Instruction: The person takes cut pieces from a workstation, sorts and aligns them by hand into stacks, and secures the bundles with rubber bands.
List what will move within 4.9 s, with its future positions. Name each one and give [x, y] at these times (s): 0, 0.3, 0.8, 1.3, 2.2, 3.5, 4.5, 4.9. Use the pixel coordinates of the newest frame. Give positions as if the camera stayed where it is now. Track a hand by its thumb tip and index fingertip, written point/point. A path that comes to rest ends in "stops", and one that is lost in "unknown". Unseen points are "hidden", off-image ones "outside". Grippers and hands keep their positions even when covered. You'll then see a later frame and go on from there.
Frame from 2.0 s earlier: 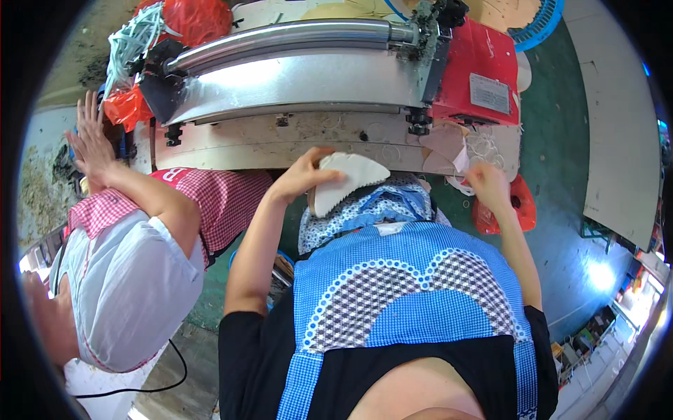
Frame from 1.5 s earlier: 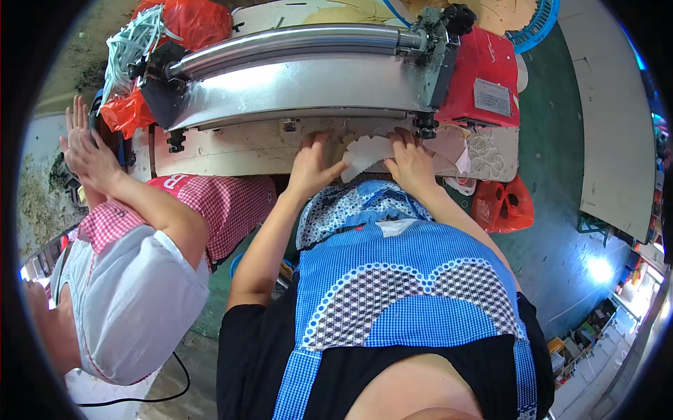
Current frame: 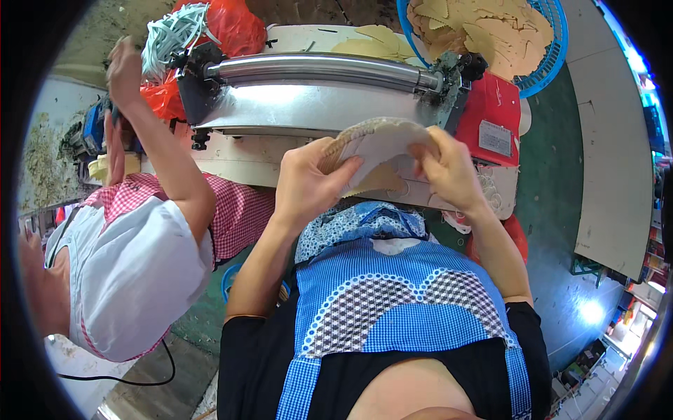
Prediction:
stack of scalloped cut pieces: [379, 145] [343, 150] [344, 167] [358, 181] [340, 189] [343, 182] [350, 187] [349, 181]
tan scalloped piece: hidden hidden hidden hidden [361, 137] [379, 90] hidden hidden
left hand: [354, 164]/[348, 153] [372, 161]/[360, 144] [355, 178]/[348, 159] [338, 182]/[334, 166] [320, 177]/[317, 170] [318, 163]/[313, 170] [330, 164]/[329, 166] [331, 160]/[327, 164]
right hand: [423, 149]/[419, 136] [359, 196]/[377, 142] [400, 154]/[395, 147] [413, 143]/[390, 155] [391, 132]/[385, 135] [401, 99]/[391, 99] [378, 137]/[384, 153] [375, 136]/[374, 143]

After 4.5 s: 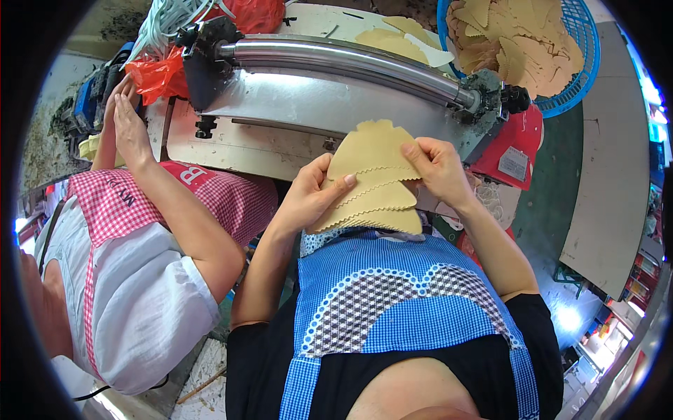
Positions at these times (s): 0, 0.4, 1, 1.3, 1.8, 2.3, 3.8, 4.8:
stack of scalloped cut pieces: [370, 197] [370, 192] [372, 194] [374, 186] [371, 178] [370, 199] [353, 202] [361, 212]
tan scalloped piece: [373, 149] [373, 146] [401, 119] hidden hidden hidden hidden hidden
tan scalloped piece: hidden hidden hidden hidden hidden hidden [381, 139] [359, 174]
left hand: [353, 173]/[350, 172] [355, 169]/[349, 170] [358, 178]/[349, 172] [369, 177]/[357, 166] [348, 160]/[345, 167] [351, 164]/[351, 155] [340, 194]/[342, 187] [352, 186]/[355, 178]
right hand: [404, 149]/[406, 164] [400, 146]/[396, 151] [430, 134]/[420, 137] [389, 154]/[384, 149] [398, 149]/[399, 150] [405, 154]/[408, 151] [412, 156]/[399, 159] [388, 166]/[385, 165]

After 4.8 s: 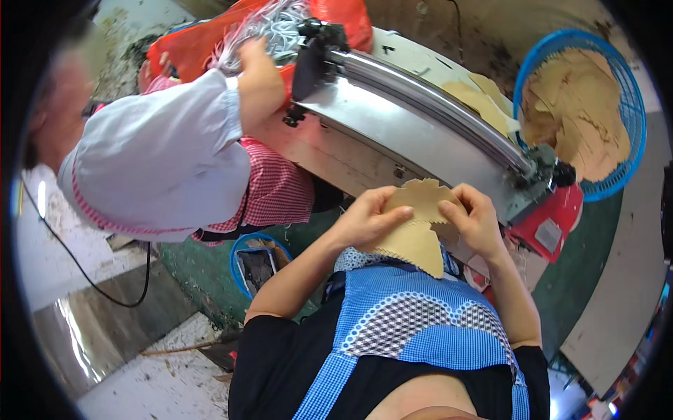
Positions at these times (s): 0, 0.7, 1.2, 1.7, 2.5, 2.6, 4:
stack of scalloped cut pieces: [410, 236] [411, 236] [418, 215] [410, 212] [424, 210] [424, 211] [414, 212]
tan scalloped piece: [423, 199] [428, 194] [424, 193] [471, 158] [483, 112] [483, 112] hidden
left hand: [411, 210]/[413, 205] [412, 216]/[407, 203] [411, 189]/[393, 198] [404, 197]/[400, 195] [414, 192]/[408, 200] [413, 196]/[408, 202] [408, 198]/[397, 210]
right hand: [446, 201]/[443, 201] [472, 170]/[460, 169] [445, 195]/[444, 196] [490, 179]/[485, 186] [464, 179]/[459, 181] [456, 188]/[454, 192] [443, 207]/[448, 207]

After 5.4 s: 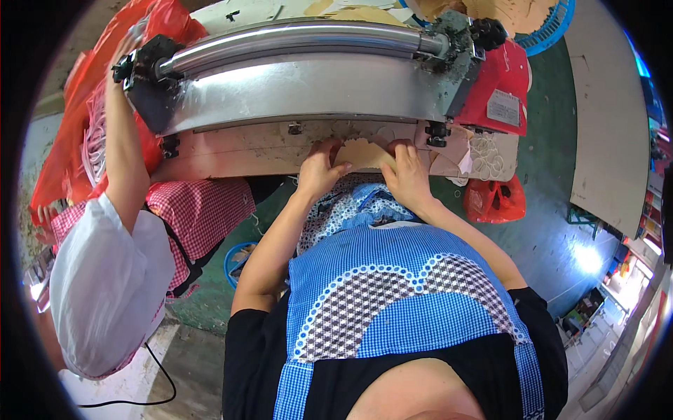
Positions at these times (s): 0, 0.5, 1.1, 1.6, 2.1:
stack of tan and white cut pieces: [363, 154] [378, 168] [357, 165] [335, 170] [317, 161]
left hand: [347, 164]/[337, 145] [364, 183]/[348, 171] [349, 167]/[330, 160] [329, 167]/[317, 147] [315, 166]/[306, 152]
right hand: [383, 163]/[394, 151] [405, 134]/[386, 146] [405, 148]/[392, 138] [378, 141]/[372, 132] [367, 129]/[364, 101]

